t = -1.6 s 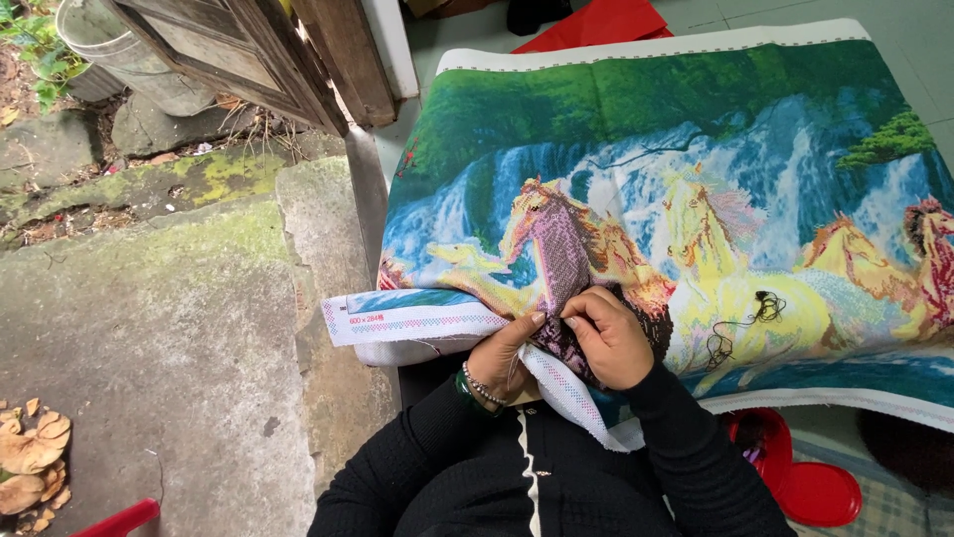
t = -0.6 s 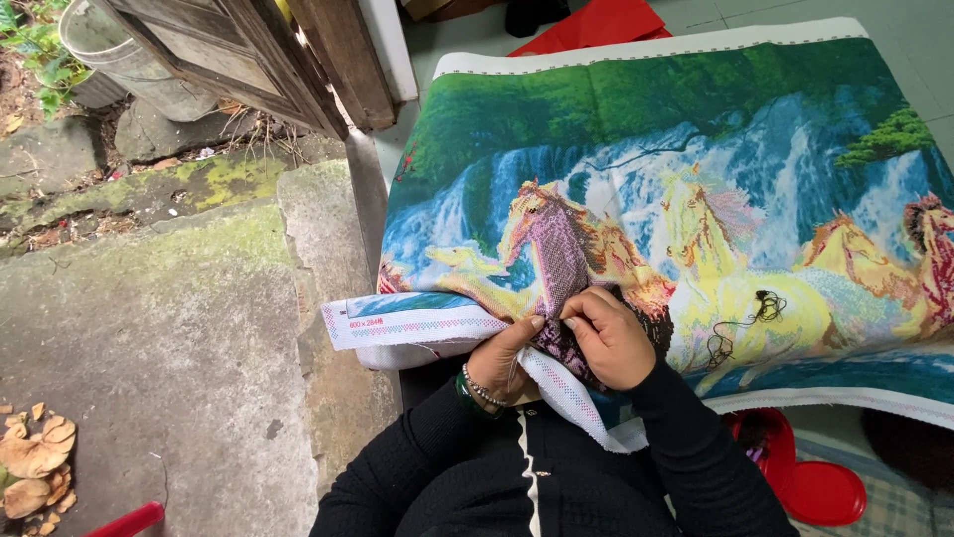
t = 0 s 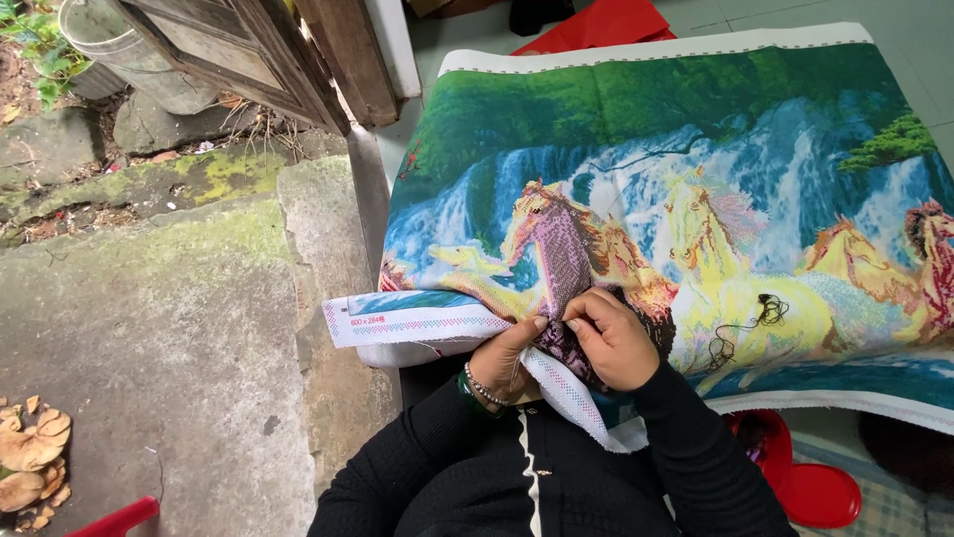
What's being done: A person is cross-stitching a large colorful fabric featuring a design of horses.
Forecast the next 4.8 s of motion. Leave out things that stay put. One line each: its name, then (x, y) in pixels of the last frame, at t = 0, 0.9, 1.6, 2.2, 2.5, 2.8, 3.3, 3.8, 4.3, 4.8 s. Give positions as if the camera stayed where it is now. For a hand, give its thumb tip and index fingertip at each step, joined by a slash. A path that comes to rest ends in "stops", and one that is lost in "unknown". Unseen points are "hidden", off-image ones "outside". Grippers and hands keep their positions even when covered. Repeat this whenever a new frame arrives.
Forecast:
needle with dark thread: (560, 321) (570, 296) (583, 287) (553, 315) (553, 315) (553, 316) (555, 316) (555, 317) (547, 314) (621, 324)
left hand: (558, 322)/(566, 316) (548, 313)/(561, 312) (539, 298)/(547, 297) (550, 313)/(541, 295) (549, 308)/(542, 295) (550, 312)/(548, 303) (553, 314)/(558, 310) (554, 314)/(562, 308) (549, 318)/(548, 303) (536, 305)/(545, 297)
right hand: (574, 318)/(567, 320) (586, 286)/(580, 283) (613, 286)/(597, 285) (565, 321)/(561, 318) (565, 321)/(561, 319) (564, 316)/(561, 316) (565, 316)/(561, 319) (565, 316)/(563, 320) (559, 319)/(555, 308) (659, 309)/(655, 303)

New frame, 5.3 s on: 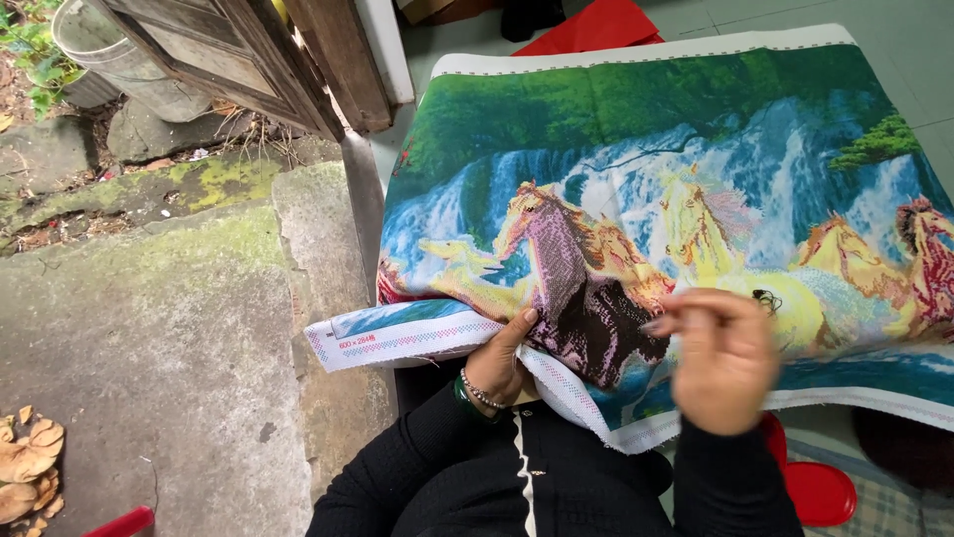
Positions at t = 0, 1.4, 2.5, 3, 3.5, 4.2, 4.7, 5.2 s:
needle with dark thread: (659, 315) (547, 309) (531, 309) (535, 313) (535, 316) (537, 319) (541, 384) (579, 491)
left hand: (534, 307)/(548, 302) (540, 305)/(543, 296) (579, 303)/(568, 312) (576, 320)/(564, 322) (576, 314)/(564, 314) (557, 317)/(570, 318) (533, 313)/(538, 300) (534, 312)/(534, 285)
right hand: (694, 306)/(675, 310) (560, 318)/(561, 319) (555, 296)/(559, 308) (551, 306)/(556, 313) (551, 311)/(556, 315) (551, 325)/(534, 318) (546, 388)/(540, 385) (629, 524)/(593, 523)

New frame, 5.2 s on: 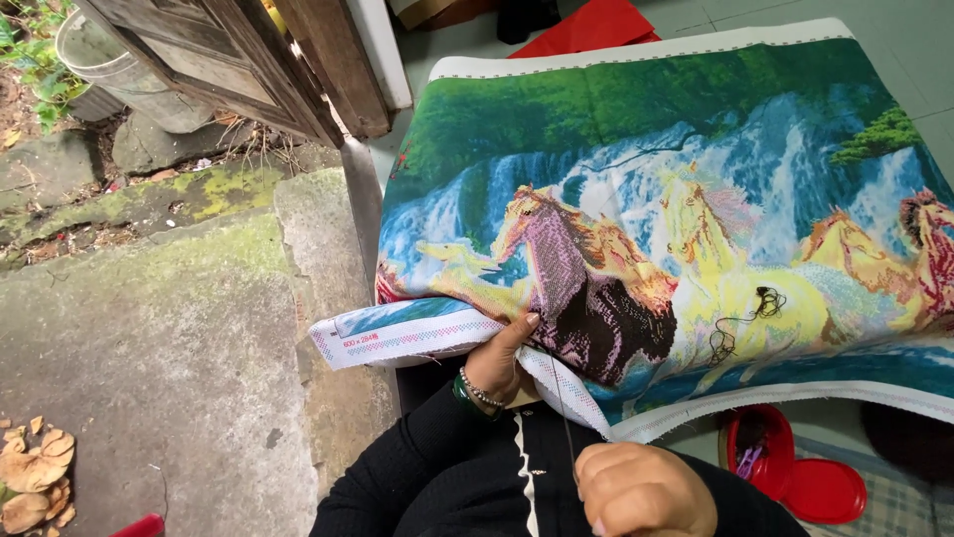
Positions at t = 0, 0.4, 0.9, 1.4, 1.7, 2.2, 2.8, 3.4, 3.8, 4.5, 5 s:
needle with dark thread: (581, 495) (555, 320) (555, 321) (552, 322) (553, 322) (552, 321) (552, 321) (536, 321) (648, 268) (550, 337) (547, 332)
left hand: (535, 315)/(535, 287) (544, 305)/(543, 294) (544, 304)/(541, 292) (549, 302)/(547, 291) (559, 313)/(547, 293) (554, 315)/(543, 292) (549, 310)/(544, 290) (556, 323)/(551, 299) (535, 315)/(550, 301) (545, 307)/(544, 296) (545, 302)/(538, 294)
right hand: (632, 528)/(596, 527) (569, 325)/(562, 316) (567, 324)/(562, 322) (564, 324)/(560, 321) (563, 322)/(558, 322) (564, 320)/(558, 322) (562, 320)/(557, 321) (550, 314)/(540, 317) (704, 253)/(708, 253) (561, 341)/(557, 333) (556, 336)/(556, 333)

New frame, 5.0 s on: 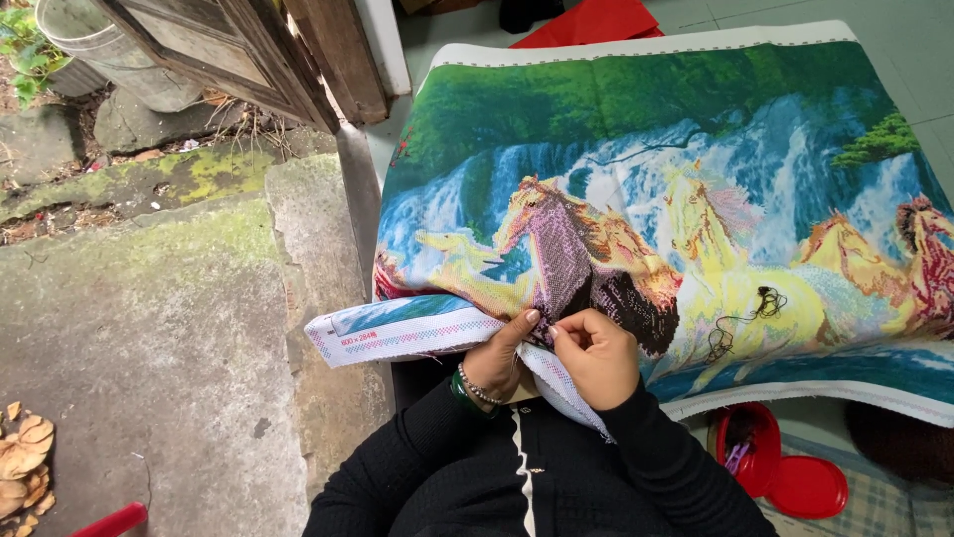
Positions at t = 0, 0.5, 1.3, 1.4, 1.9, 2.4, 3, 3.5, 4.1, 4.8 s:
needle with dark thread: (549, 328) (548, 327) (544, 322) (543, 321) (538, 334) (539, 337) (541, 335) (540, 333) (546, 337) (602, 299)
right hand: (557, 332)/(557, 329) (556, 331)/(556, 328) (554, 327)/(555, 322) (549, 329)/(555, 322) (544, 340)/(555, 333) (544, 339)/(552, 336) (546, 337)/(551, 336) (546, 335)/(551, 335) (544, 342)/(558, 326) (623, 276)/(630, 270)

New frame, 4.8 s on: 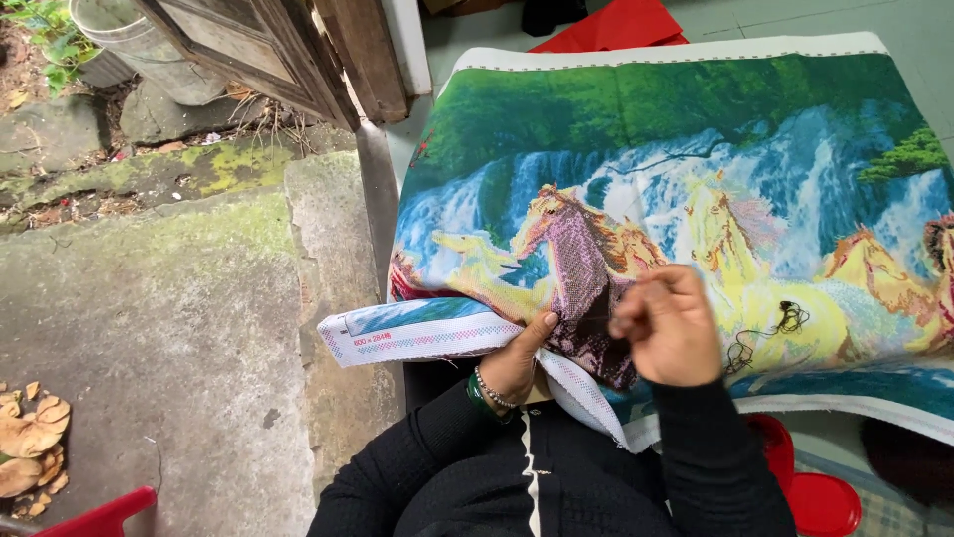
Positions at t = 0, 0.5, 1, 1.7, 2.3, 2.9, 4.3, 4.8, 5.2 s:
needle with dark thread: (622, 306) (716, 371) (578, 329) (577, 330) (575, 328) (573, 327) (697, 292) (570, 328) (572, 328)
left hand: (562, 297)/(562, 292) (553, 313)/(554, 289) (580, 323)/(565, 287) (569, 321)/(561, 291) (589, 328)/(579, 297) (591, 324)/(583, 296) (553, 310)/(553, 292) (564, 303)/(562, 300) (557, 295)/(560, 297)
right hand: (644, 283)/(651, 278) (751, 366)/(753, 358) (588, 332)/(583, 328) (588, 337)/(583, 335) (585, 327)/(578, 329) (581, 324)/(578, 325) (745, 284)/(748, 283) (578, 334)/(576, 330) (580, 333)/(577, 330)

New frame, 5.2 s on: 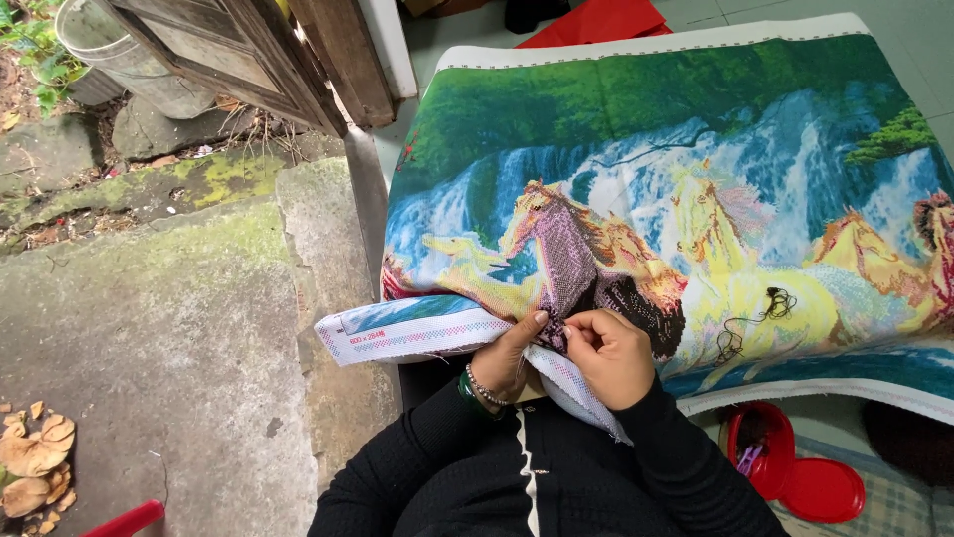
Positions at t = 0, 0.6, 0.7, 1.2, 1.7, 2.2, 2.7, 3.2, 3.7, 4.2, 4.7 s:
left hand: (545, 294)/(550, 295) (553, 309)/(544, 289) (550, 307)/(546, 293) (544, 288)/(553, 294) (545, 293)/(554, 294) (550, 307)/(551, 296) (553, 314)/(545, 292) stops

